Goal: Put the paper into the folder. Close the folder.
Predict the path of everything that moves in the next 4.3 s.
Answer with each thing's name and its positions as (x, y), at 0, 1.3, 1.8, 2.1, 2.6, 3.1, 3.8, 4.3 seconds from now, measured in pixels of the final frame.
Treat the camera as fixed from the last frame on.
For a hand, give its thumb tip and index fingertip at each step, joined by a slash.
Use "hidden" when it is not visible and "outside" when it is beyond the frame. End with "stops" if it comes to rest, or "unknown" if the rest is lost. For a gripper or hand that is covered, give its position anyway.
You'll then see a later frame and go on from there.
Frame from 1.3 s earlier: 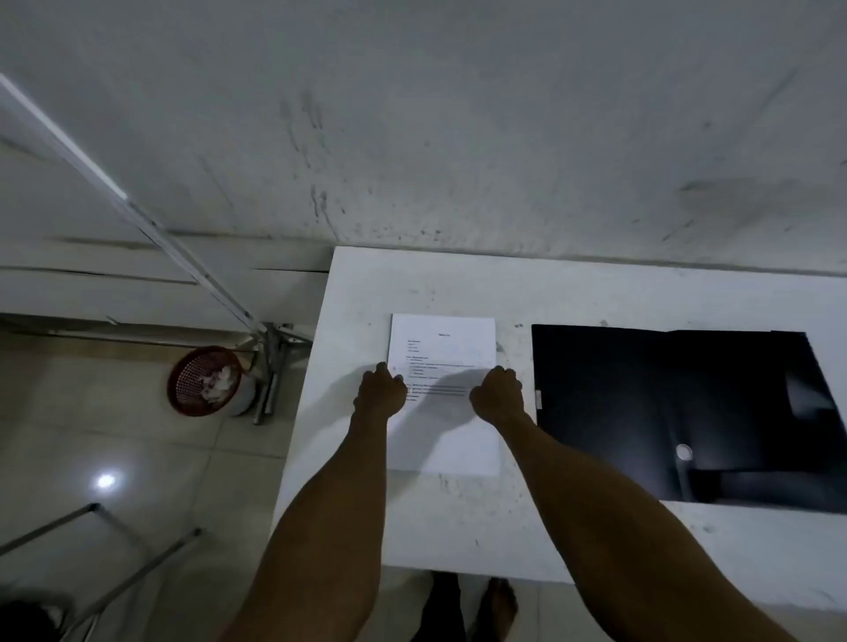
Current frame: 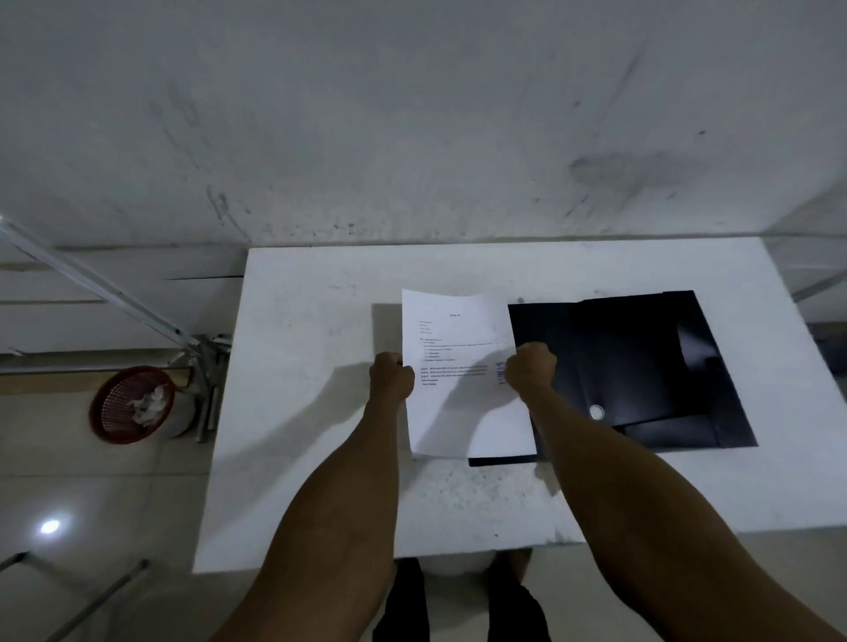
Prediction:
white printed paper: (464, 375) (565, 381) (622, 374) (656, 373) (653, 371) (653, 371) (653, 371) hidden
black document folder: (602, 377) (601, 378) (600, 378) (601, 378) (606, 379) (602, 375) (627, 378) (703, 371)
left hand: (407, 377)/(414, 375) (528, 380)/(521, 379) (580, 372)/(590, 372) (616, 379)/(626, 383) (596, 348)/(582, 355) (529, 324)/(520, 302) (585, 247)/(545, 270) (661, 334)/(661, 336)
right hand: (523, 362)/(520, 360) (710, 395)/(736, 373) (709, 395)/(734, 372) (717, 382)/(735, 371) (724, 386)/(737, 371) (724, 389)/(735, 369) (726, 398)/(733, 369) (773, 401)/(738, 374)

